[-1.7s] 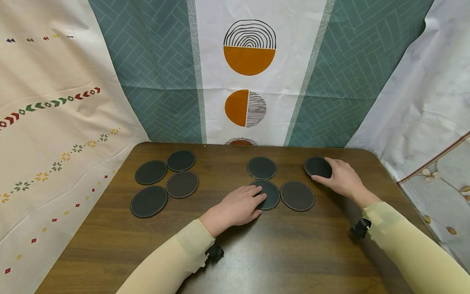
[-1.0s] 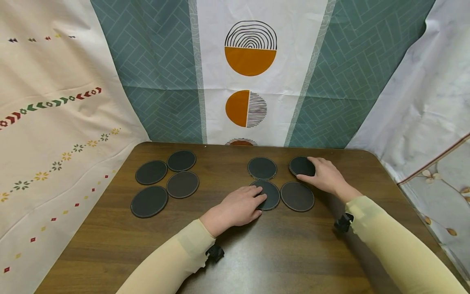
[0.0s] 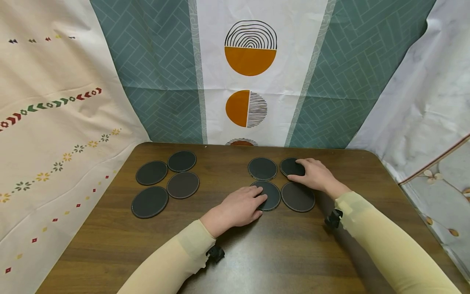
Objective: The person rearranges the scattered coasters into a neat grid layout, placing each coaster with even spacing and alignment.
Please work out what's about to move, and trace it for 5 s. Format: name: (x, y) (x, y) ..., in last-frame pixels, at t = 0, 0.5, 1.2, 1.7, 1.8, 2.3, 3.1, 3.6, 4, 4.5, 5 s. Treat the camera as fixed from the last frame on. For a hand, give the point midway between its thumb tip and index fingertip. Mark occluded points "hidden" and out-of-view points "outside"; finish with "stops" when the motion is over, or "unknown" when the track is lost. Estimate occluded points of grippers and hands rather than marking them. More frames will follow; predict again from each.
right hand: (292, 169) (289, 170) (291, 168) (293, 166) (294, 166) (288, 175) (270, 194) (264, 201) (262, 206) stops

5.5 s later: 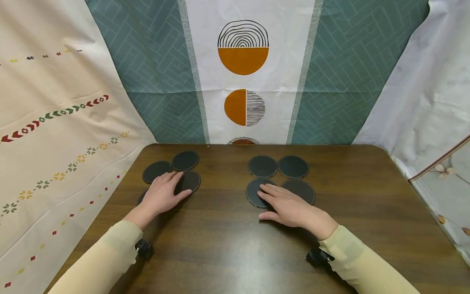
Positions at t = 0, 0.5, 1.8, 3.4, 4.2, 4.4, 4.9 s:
dark brown round coaster: (184, 183) (185, 183) (189, 183) (226, 191) stops
left hand: (183, 182) (186, 183) (189, 183) (227, 192) (231, 194) stops

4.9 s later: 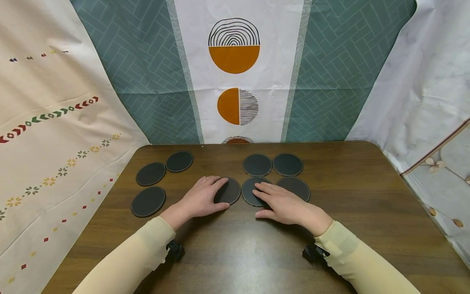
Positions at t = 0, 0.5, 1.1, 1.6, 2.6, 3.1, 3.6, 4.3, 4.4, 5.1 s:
left hand: (226, 192) (227, 193) (213, 178) (194, 166) (178, 161) (177, 162) (178, 162) stops

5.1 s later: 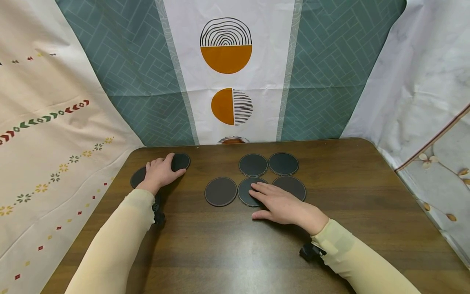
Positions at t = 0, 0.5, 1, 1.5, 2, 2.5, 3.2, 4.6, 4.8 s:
black round coaster: (177, 163) (182, 164) (196, 163) (207, 163) (219, 164) (222, 164) stops
left hand: (176, 162) (179, 161) (194, 162) (206, 163) (217, 165) (222, 166) (223, 165) unknown

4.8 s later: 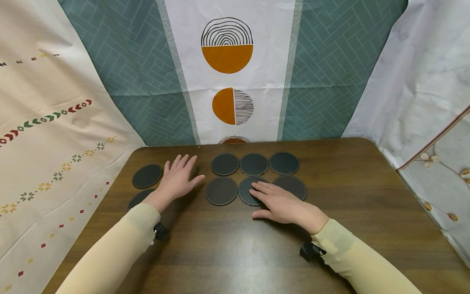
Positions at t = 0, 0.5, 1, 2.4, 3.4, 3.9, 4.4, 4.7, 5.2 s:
black round coaster: (145, 204) (145, 204) (145, 204) (145, 204) (145, 205) (148, 204) (156, 200) (164, 196) (174, 192)

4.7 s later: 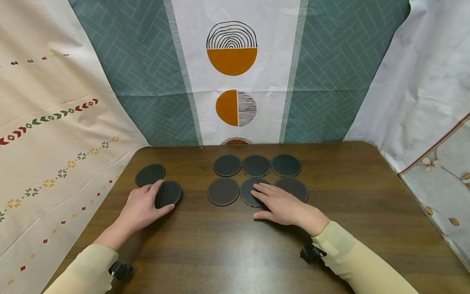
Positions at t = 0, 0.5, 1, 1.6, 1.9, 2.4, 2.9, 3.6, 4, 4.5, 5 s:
black round coaster: (167, 195) (177, 192) (184, 189) (191, 188) stops
left hand: (165, 194) (175, 190) (183, 187) (190, 186) (191, 187) (193, 188) (193, 188) (190, 184) (179, 177) (168, 171) (162, 168)

